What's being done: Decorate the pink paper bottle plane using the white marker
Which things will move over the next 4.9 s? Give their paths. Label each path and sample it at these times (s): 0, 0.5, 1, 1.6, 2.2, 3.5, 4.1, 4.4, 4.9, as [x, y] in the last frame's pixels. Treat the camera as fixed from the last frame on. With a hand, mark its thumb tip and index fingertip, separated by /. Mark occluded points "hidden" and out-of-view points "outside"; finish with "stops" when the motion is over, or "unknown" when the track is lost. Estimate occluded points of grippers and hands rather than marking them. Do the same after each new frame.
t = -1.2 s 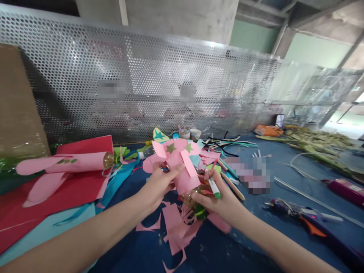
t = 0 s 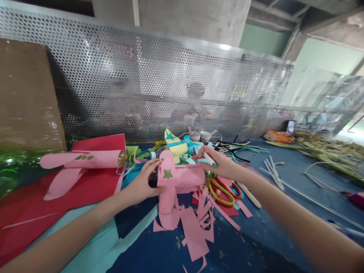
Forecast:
pink paper bottle plane with green stars: [181, 177] [182, 177] [181, 178] [182, 176] [182, 173] stops
white marker with green end: [209, 159] [210, 177] [196, 200] [200, 199] [198, 191] hidden [193, 188] [191, 188] [187, 188]
left hand: [167, 189]/[163, 162] [166, 176]/[164, 166] [166, 182]/[164, 167] [165, 180]/[167, 180] [169, 180]/[171, 177] [174, 186]/[168, 169] [173, 188]/[166, 170] stops
right hand: [198, 167]/[200, 161] [196, 170]/[195, 174] [187, 196]/[190, 197] [190, 189]/[191, 198] [188, 185]/[194, 188] unknown

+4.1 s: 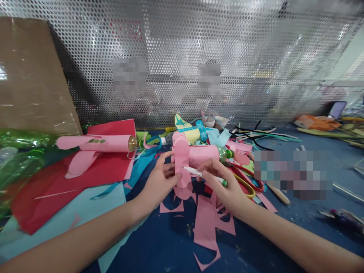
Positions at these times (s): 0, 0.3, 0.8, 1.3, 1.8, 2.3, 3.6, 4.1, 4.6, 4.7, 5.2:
white marker with green end: [205, 175] [203, 175] [198, 175] [204, 173] [206, 177] [202, 183] [204, 175] [207, 178] [199, 175] [198, 174] [202, 173]
right hand: [201, 170]/[201, 175] [200, 171]/[202, 177] [195, 173]/[198, 177] [203, 168]/[206, 175] [203, 173]/[208, 179] [196, 178]/[203, 185] [202, 172]/[205, 176] [202, 176]/[207, 180] [195, 172]/[199, 176] [194, 172]/[197, 175] [201, 170]/[203, 176]

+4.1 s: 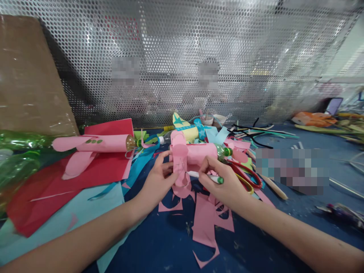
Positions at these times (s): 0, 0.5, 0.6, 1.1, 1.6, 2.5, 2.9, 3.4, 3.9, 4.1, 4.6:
white marker with green end: [205, 177] [197, 173] [196, 172] [200, 172] [197, 172] [201, 169] stops
right hand: [200, 174]/[205, 178] [193, 170]/[197, 175] [192, 170]/[195, 174] [199, 169]/[202, 174] [194, 170]/[197, 174] [199, 166]/[201, 172] stops

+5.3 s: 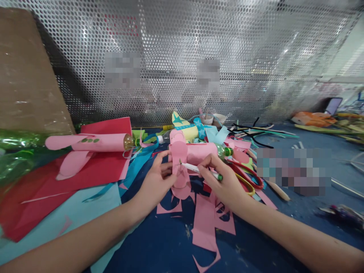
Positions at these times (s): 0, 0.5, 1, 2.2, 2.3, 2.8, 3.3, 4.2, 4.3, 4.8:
white marker with green end: [202, 171] [200, 171] [200, 171] [201, 171] [201, 171] [200, 171] [201, 171] [202, 171] [202, 170] [211, 172]
right hand: [201, 167]/[204, 174] [198, 167]/[202, 173] [198, 167]/[202, 173] [200, 167]/[203, 174] [199, 167]/[203, 174] [199, 168]/[202, 175] [200, 167]/[203, 174] [201, 167]/[205, 174] [201, 167]/[204, 174] [207, 162]/[209, 172]

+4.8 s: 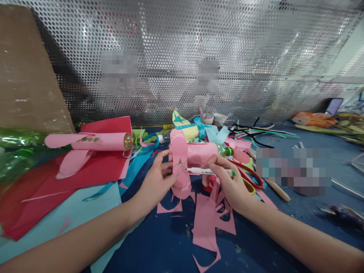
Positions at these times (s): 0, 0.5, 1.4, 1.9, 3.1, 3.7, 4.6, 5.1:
white marker with green end: [212, 171] [200, 178] [197, 176] [197, 176] [198, 177] [198, 177] [199, 177] [200, 178]
right hand: [207, 162]/[210, 172] [195, 178]/[196, 178] [192, 178]/[190, 175] [191, 178]/[190, 175] [192, 177]/[192, 177] [192, 177]/[193, 177] [194, 177]/[195, 179] [194, 177]/[196, 179]

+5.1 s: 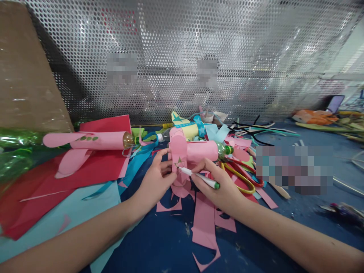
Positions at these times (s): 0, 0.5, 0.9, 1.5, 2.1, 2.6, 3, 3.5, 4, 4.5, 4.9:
white marker with green end: [200, 177] [198, 174] [198, 176] [198, 174] [199, 176] [200, 175] [199, 175] [199, 174] [209, 172] [207, 170] [204, 171]
right hand: [193, 175]/[196, 177] [192, 175]/[193, 176] [193, 175]/[194, 176] [193, 175]/[194, 175] [193, 174]/[195, 177] [193, 174]/[196, 177] [193, 174]/[195, 176] [193, 174]/[195, 176] [202, 165]/[208, 175] stops

